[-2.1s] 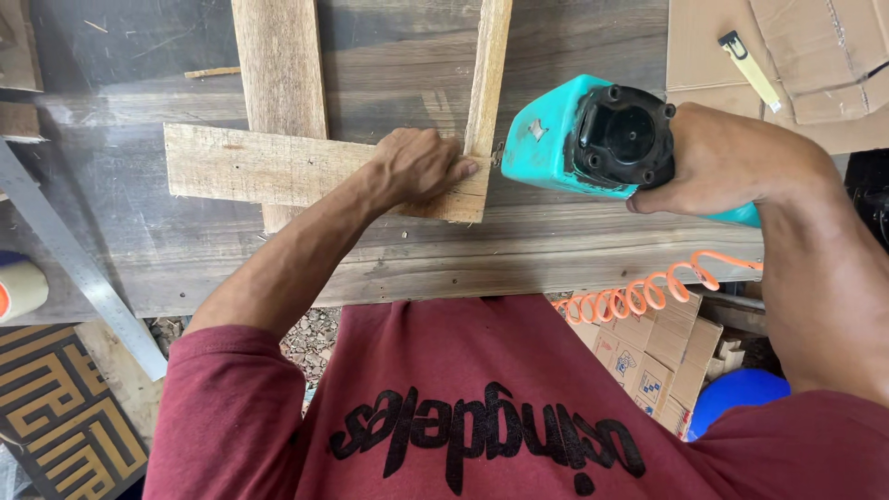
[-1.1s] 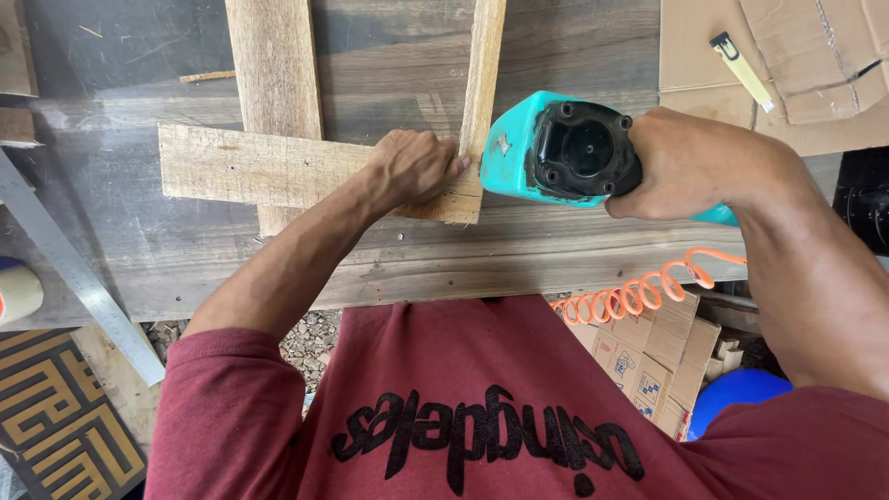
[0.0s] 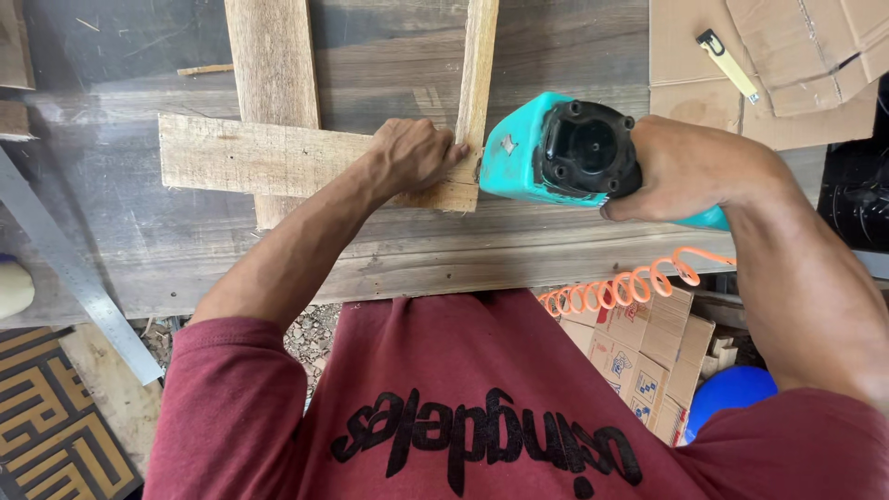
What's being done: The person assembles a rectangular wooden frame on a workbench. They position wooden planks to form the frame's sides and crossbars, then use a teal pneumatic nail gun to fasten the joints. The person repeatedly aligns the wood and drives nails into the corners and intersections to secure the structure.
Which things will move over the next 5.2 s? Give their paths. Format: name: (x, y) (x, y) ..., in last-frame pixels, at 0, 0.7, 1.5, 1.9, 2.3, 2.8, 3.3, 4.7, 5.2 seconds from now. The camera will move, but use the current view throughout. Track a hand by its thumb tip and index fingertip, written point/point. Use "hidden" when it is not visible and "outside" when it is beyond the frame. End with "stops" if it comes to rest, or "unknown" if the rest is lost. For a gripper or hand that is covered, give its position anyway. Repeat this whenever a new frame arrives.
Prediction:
teal pneumatic nail gun: (576, 153) (563, 164) (567, 178) (561, 174) (587, 183) (608, 140) (618, 139) (612, 161) (612, 161)
short pale wooden plank: (317, 162) (315, 162) (316, 161) (315, 161) (320, 163) (363, 177) (415, 190) stops
long pale wooden plank: (476, 67) (476, 67) (476, 67) (476, 67) (476, 67) (487, 74) (527, 60) outside outside
long pale wooden plank: (274, 69) (274, 69) (274, 69) (274, 69) (274, 69) (274, 69) (274, 69) outside outside
left hand: (468, 144)/(427, 162) (468, 144)/(428, 161) (470, 145)/(428, 164) (470, 143)/(428, 161) (465, 142)/(427, 160) (487, 160)/(449, 160) (550, 156)/(503, 161) (315, 164)/(250, 152) (297, 149)/(278, 143)
right hand: (613, 214)/(630, 192) (603, 216)/(614, 196) (601, 234)/(627, 213) (593, 232)/(622, 208) (604, 238)/(601, 184) (593, 181)/(608, 132) (577, 172)/(610, 131) (351, 193)/(376, 171) (365, 184)/(396, 176)

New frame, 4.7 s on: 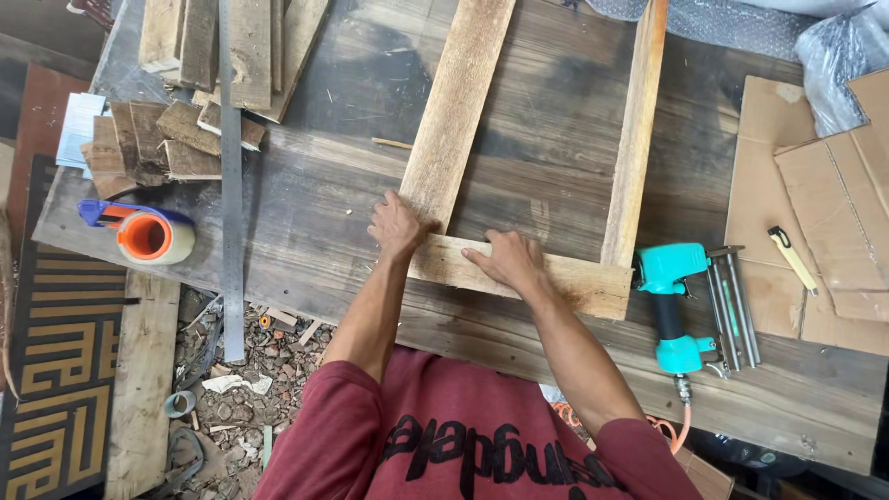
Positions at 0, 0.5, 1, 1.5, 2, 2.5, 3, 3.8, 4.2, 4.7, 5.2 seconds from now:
long pale wooden plank: (636, 132) (629, 158) stops
long pale wooden plank: (456, 108) (465, 110) (419, 129) (422, 140) (426, 143) (420, 142) (420, 146) (420, 151) stops
left hand: (441, 226)/(397, 203) (432, 212)/(417, 203) (419, 200)/(399, 197) (400, 226)/(403, 207) (415, 280)/(400, 227) (413, 277)/(399, 229) (411, 279)/(403, 228) (413, 277)/(407, 231) (410, 277)/(408, 229) (408, 278)/(408, 230) (401, 273)/(408, 231)
right hand: (467, 255)/(486, 246) (484, 250)/(504, 254) (483, 251)/(502, 252) (478, 245)/(500, 250) (473, 244)/(499, 245) (472, 244)/(499, 248) (470, 241)/(498, 242) (465, 241)/(481, 225) (408, 276)/(404, 221) stops

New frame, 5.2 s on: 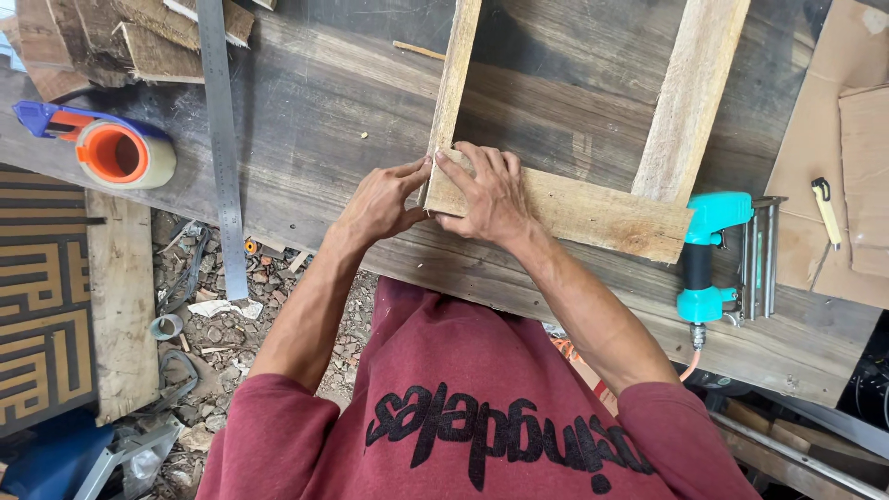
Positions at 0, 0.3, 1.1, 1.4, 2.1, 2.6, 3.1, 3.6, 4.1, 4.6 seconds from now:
teal pneumatic nail gun: (715, 253) (715, 253) (715, 253) (715, 253) (710, 243) (741, 252) outside (736, 196) (585, 137) (541, 122)
long pale wooden plank: (457, 72) (457, 72) (457, 62) (471, 13) stops
left hand: (429, 215)/(439, 166) (431, 216)/(434, 167) (449, 189)/(437, 149) (500, 194)/(518, 182) (681, 297)/(688, 282) (747, 299)/(712, 271) (851, 342)/outside (684, 234)/(667, 115) (508, 204)/(464, 92) (511, 169)/(459, 40)
right hand: (440, 219)/(436, 156) (447, 221)/(436, 156) (505, 188)/(536, 142) (609, 211)/(654, 182) (655, 265)/(703, 232) (701, 278)/(739, 250) (854, 335)/(872, 257) (725, 258)/(733, 209) (604, 199)/(595, 175) (572, 179)/(563, 159)

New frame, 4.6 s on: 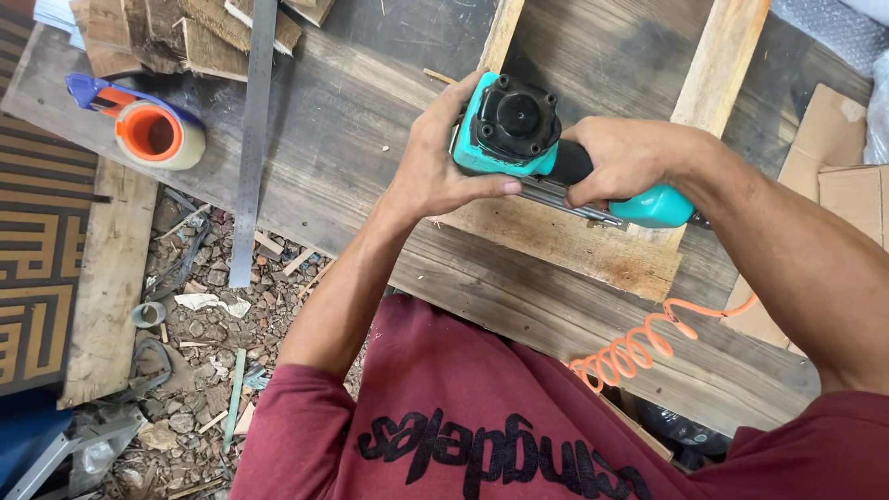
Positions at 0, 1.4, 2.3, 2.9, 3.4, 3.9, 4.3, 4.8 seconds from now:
teal pneumatic nail gun: (549, 150) (559, 111) (550, 130) (526, 157) (525, 167) (539, 148) stops
left hand: (518, 187)/(486, 71) (538, 131)/(501, 38) (533, 149)/(492, 56) (512, 174)/(475, 87) (503, 193)/(472, 98) (518, 167)/(491, 72) (515, 169)/(487, 79) (515, 170)/(484, 78)
right hand: (571, 205)/(564, 188) (583, 166)/(593, 164) (568, 192)/(576, 183) (549, 212)/(548, 198) (547, 219)/(539, 208) (549, 209)/(558, 196) (549, 208)/(548, 194) (551, 204)/(546, 192)

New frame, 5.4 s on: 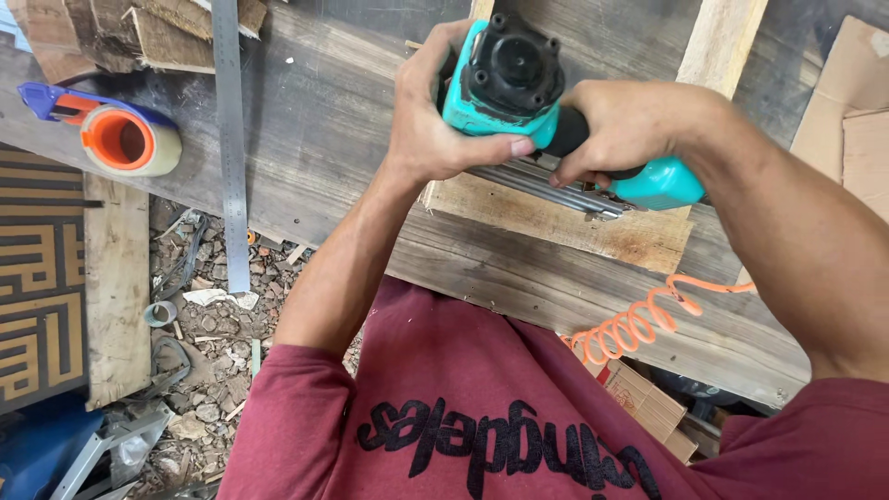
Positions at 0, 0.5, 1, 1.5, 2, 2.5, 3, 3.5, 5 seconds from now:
teal pneumatic nail gun: (549, 121) (540, 117) (555, 141) (730, 203) (772, 286) (736, 268) stops
short pale wooden plank: (556, 218) (556, 218) (556, 218) (556, 218) (556, 218) (556, 218) (556, 218) (555, 219) (731, 174)
long pale wooden plank: (724, 47) (724, 47) (724, 47) (724, 47) (724, 47) (724, 47) (724, 47) (813, 95) outside
long pale wooden plank: (481, 10) (481, 10) (481, 10) (481, 10) (481, 10) (481, 10) (481, 10) (479, 8) (474, 90)
left hand: (526, 143)/(491, 36) (514, 135)/(476, 31) (535, 163)/(505, 52) (681, 235)/(716, 127) (743, 291)/(761, 221) (699, 267)/(716, 211) (658, 203)/(647, 159) (601, 217)/(579, 199) (650, 215)/(647, 154)
right hand: (553, 185)/(564, 169) (556, 175)/(560, 160) (561, 198)/(563, 182) (716, 250)/(751, 196) (749, 305)/(770, 294) (685, 275)/(706, 272) (695, 251)/(726, 243) (620, 214)/(630, 188) (616, 253)/(620, 241)

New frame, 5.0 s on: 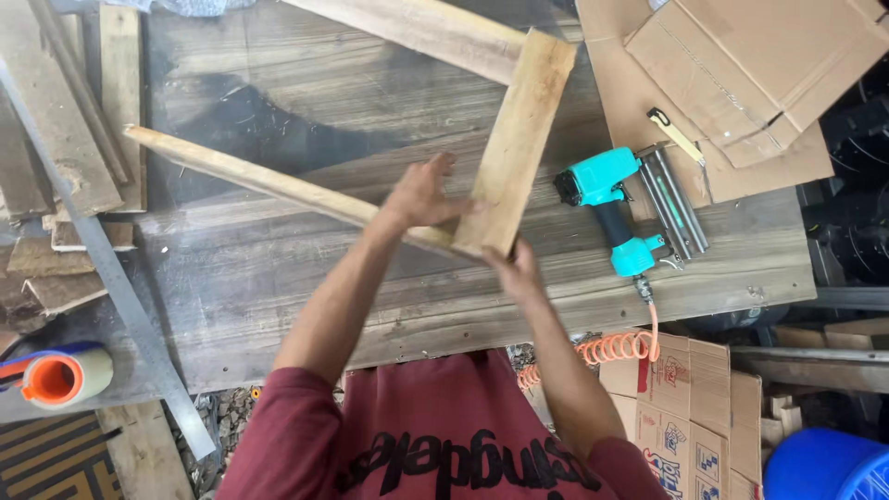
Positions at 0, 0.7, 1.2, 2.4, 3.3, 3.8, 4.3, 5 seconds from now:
short pale wooden plank: (517, 143) (505, 119) (461, 33) outside outside stops
long pale wooden plank: (403, 21) (320, 56) (253, 119) (294, 145) (262, 154) stops
long pale wooden plank: (299, 192) (360, 259) (449, 213) (511, 151) (492, 111) stops
weathered brown wooden plank: (58, 111) (58, 111) (58, 111) (58, 111) (58, 111) (58, 111) (61, 136) (146, 200)
left hand: (479, 207)/(457, 162) (370, 275)/(353, 253) (459, 212)/(442, 208) (310, 255)/(295, 258) (261, 278)/(182, 259) (254, 278)/(176, 255) (255, 277)/(175, 253) (235, 261)/(181, 257)
right hand: (480, 251)/(489, 237) (511, 205)/(542, 193) (425, 250)/(459, 230) (507, 225)/(523, 183) (196, 207)/(192, 165) (112, 207)/(146, 190) (144, 208)/(151, 199) (248, 234)/(242, 222)

